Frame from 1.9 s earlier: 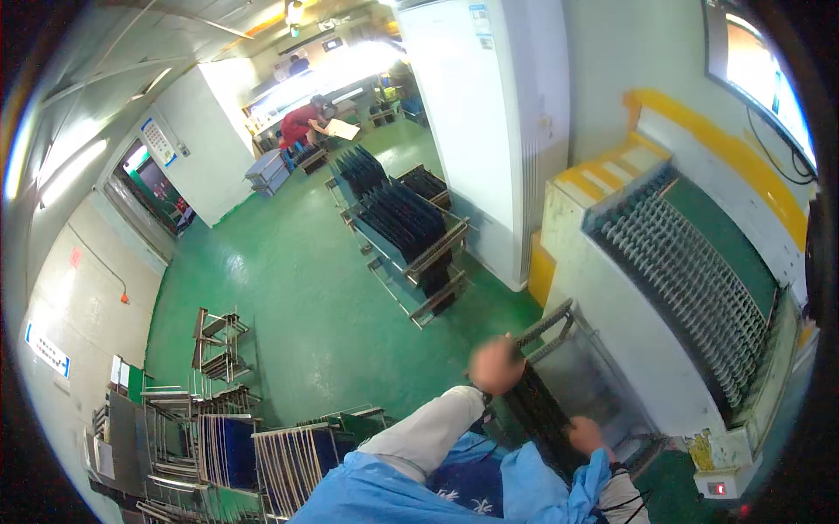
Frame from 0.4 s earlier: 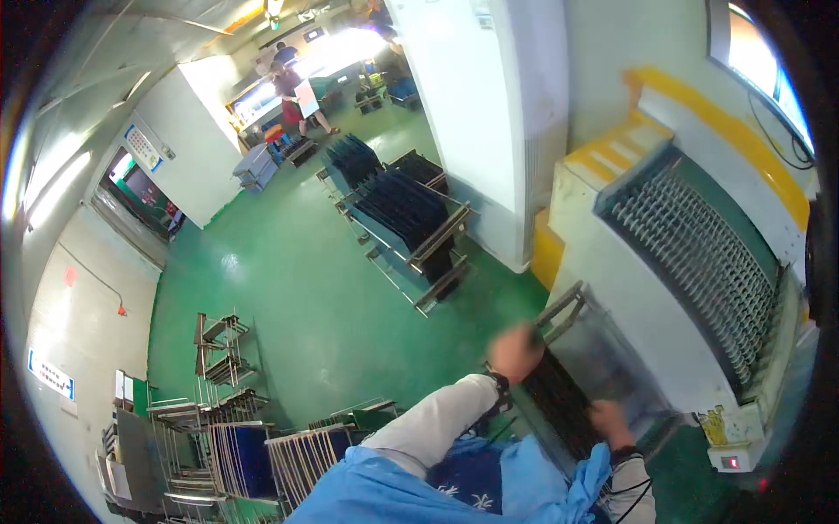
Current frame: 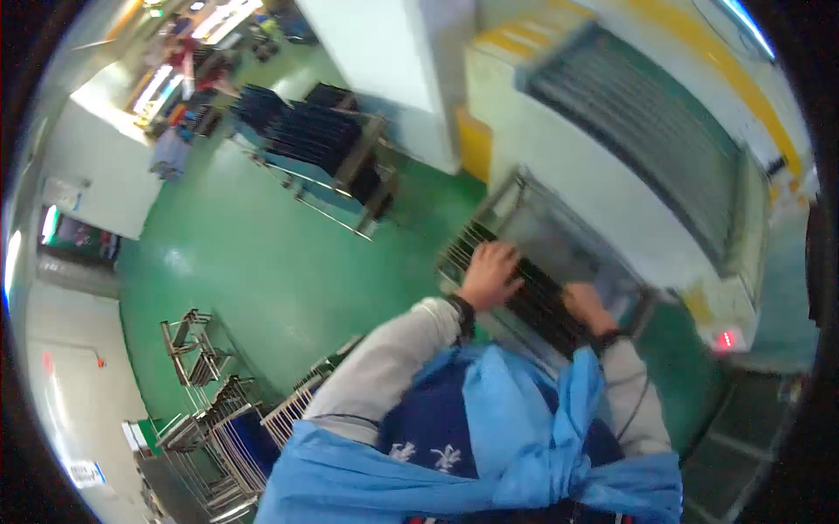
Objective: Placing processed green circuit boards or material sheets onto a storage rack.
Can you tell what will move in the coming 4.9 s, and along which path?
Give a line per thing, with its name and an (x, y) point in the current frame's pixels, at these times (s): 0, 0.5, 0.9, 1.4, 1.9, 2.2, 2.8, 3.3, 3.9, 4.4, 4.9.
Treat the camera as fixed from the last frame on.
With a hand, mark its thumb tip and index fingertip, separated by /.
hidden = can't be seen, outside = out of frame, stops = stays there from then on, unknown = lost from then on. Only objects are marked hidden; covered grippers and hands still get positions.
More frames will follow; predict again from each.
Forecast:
green circuit board: hidden (577, 259) (701, 163) (667, 134) (667, 95) stops
left hand: (518, 283)/(518, 253) (515, 290)/(519, 264) (520, 290)/(517, 261) (520, 288)/(515, 258) (529, 284)/(525, 254) (516, 236)/(502, 212) (468, 224)/(464, 231) (472, 214)/(481, 227) (493, 229)/(486, 231) stops
right hand: (561, 296)/(562, 295) (630, 291)/(637, 293) (719, 254)/(718, 251) (665, 171)/(659, 170) (672, 139)/(657, 140) (658, 216)/(647, 231) (660, 340)/(654, 337) (633, 316)/(630, 310) (589, 294)/(593, 303) (591, 296)/(594, 296) (593, 289)/(597, 289)

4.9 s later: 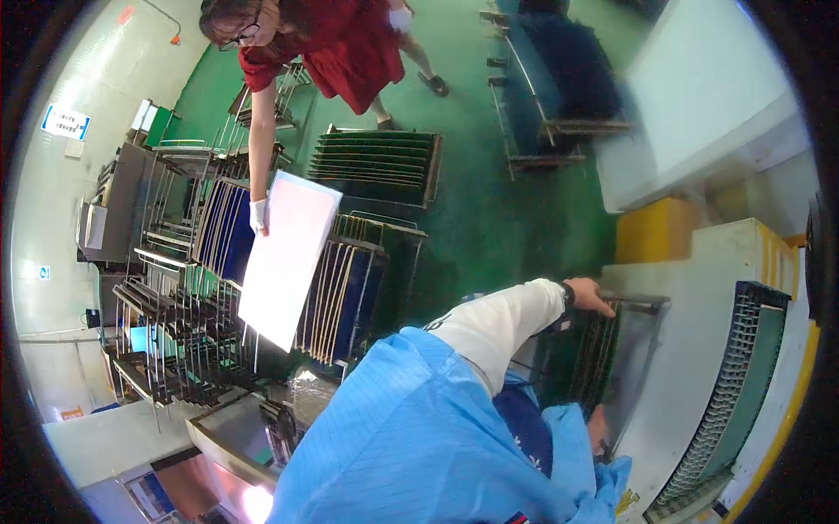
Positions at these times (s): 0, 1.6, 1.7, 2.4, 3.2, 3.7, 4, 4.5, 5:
right hand: (591, 408)/(590, 409) (580, 400)/(577, 409) stops

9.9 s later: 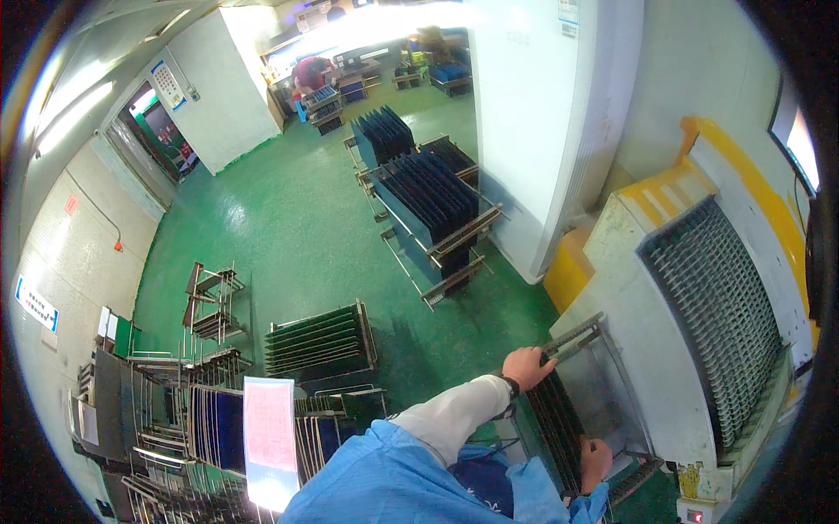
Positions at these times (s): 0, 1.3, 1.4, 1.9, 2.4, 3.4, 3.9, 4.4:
green circuit board: hidden (579, 401) (594, 404) (731, 365) (721, 332) (748, 281) stops
left hand: (555, 360)/(536, 360) (538, 348)/(531, 352) (542, 350)/(536, 354) (540, 349)/(526, 356) (536, 350)/(521, 357) (529, 353)/(516, 360) (538, 351)/(525, 359) (546, 350)/(531, 360)
right hand: (585, 440)/(590, 446) (605, 443)/(614, 448) (627, 449)/(636, 455) (717, 442)/(727, 434) (716, 368)/(714, 371) (722, 324)/(728, 320) (714, 321)/(710, 320) (570, 430)/(569, 426)

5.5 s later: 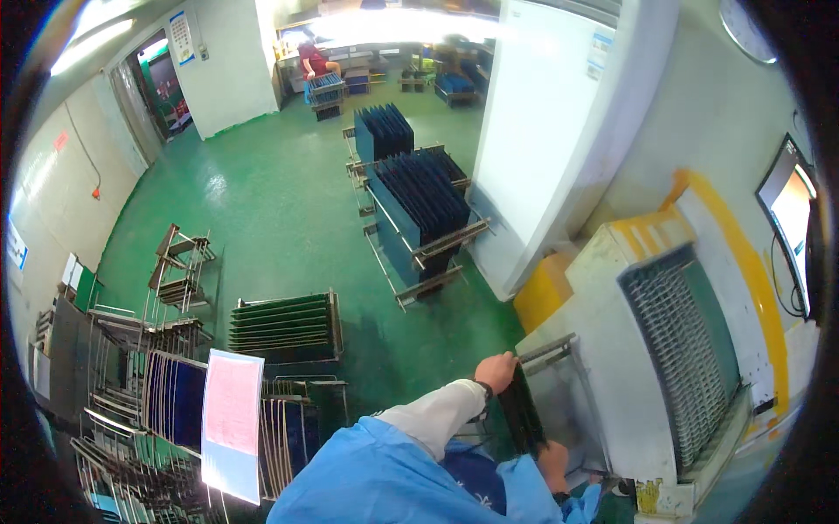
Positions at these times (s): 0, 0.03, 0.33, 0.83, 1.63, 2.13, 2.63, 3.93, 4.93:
green circuit board: (527, 406) (527, 406) (552, 417) (674, 385) (721, 367) (753, 360) (741, 355) (755, 353) (755, 353)
left hand: (517, 359)/(508, 363) (517, 359)/(508, 363) (515, 358)/(507, 362) (508, 359)/(503, 360) (495, 352)/(489, 352) (489, 350)/(483, 350) (485, 351)/(482, 350) (500, 352)/(492, 354) (505, 353)/(496, 356)
right hand: (538, 446)/(542, 446) (538, 446)/(543, 446) (569, 444)/(579, 449) (680, 445)/(688, 436) (680, 414)/(677, 413) (677, 385)/(670, 381) (671, 374)/(677, 366) (538, 446)/(536, 444) (524, 450)/(522, 456)

